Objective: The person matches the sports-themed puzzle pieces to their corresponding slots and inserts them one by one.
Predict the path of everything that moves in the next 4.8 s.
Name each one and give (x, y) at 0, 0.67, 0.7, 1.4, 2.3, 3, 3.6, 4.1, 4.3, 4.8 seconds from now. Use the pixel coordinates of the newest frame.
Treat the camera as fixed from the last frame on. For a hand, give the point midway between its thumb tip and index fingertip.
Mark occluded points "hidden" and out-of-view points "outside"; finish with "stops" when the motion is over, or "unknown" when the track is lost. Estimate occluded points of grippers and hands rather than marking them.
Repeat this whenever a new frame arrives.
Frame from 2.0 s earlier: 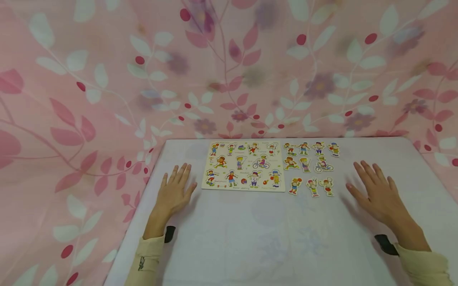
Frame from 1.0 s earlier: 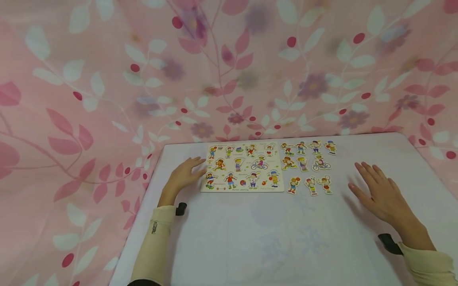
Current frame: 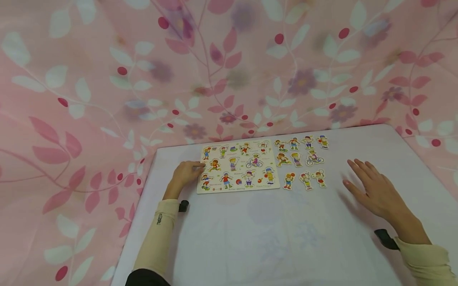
right hand: (347, 173) (334, 169) (333, 169) (324, 165) (310, 165) (293, 180) (291, 183) (289, 183) stops

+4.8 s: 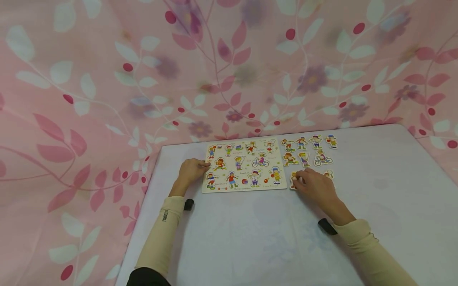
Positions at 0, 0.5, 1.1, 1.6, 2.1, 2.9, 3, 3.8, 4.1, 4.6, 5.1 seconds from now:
basketball player puzzle piece: (294, 180) (283, 174) (261, 163) (239, 156) (222, 151) (211, 151) stops
right hand: (295, 182) (282, 176) (261, 167) (238, 158) (220, 151) (211, 152) (211, 152) (211, 153) (211, 152) (214, 163) (223, 167)

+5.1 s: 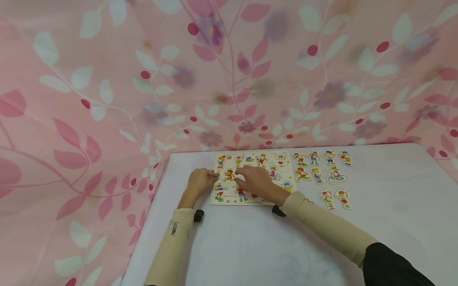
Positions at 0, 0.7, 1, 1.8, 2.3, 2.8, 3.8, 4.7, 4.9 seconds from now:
green-shirted racket player puzzle piece: (328, 199) (328, 199) (328, 199) (328, 199) (328, 199) (330, 199) (324, 197) (291, 180) (284, 178)
right hand: (234, 179) (259, 186) (270, 188) (301, 194) (317, 197) (324, 201) (325, 201) (290, 183) (282, 179)

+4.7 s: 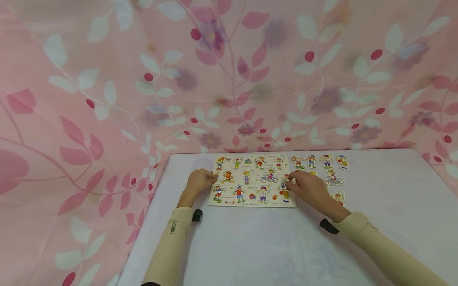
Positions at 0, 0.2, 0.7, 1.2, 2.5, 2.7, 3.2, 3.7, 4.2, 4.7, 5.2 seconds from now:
green-shirted racket player puzzle piece: (288, 182) (281, 179) (263, 171) (249, 163) (235, 164) stops
right hand: (287, 184) (279, 181) (260, 173) (247, 165) (235, 164) (236, 165) (235, 164) (240, 164) (252, 168) (266, 173) (292, 178)

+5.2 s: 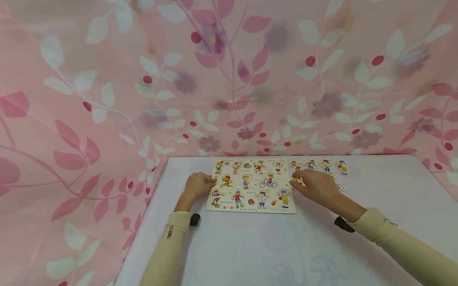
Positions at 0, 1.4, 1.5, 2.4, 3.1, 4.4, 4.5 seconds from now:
red-and-yellow ball player puzzle piece: (339, 206) (339, 206) (339, 206) (339, 206) (328, 190) (291, 168) (289, 167)
right hand: (291, 183) (334, 204) (335, 205) (339, 210) (327, 194) (289, 170) (288, 169)

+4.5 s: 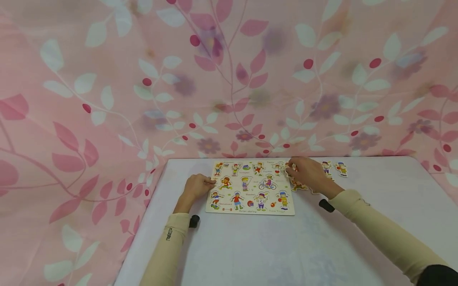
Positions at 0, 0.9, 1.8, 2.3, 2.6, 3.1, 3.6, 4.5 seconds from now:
red-and-yellow ball player puzzle piece: (288, 168) (277, 167) stops
right hand: (287, 170) (277, 168) (276, 170) (278, 169) (280, 170) (286, 175) (294, 182) (298, 184)

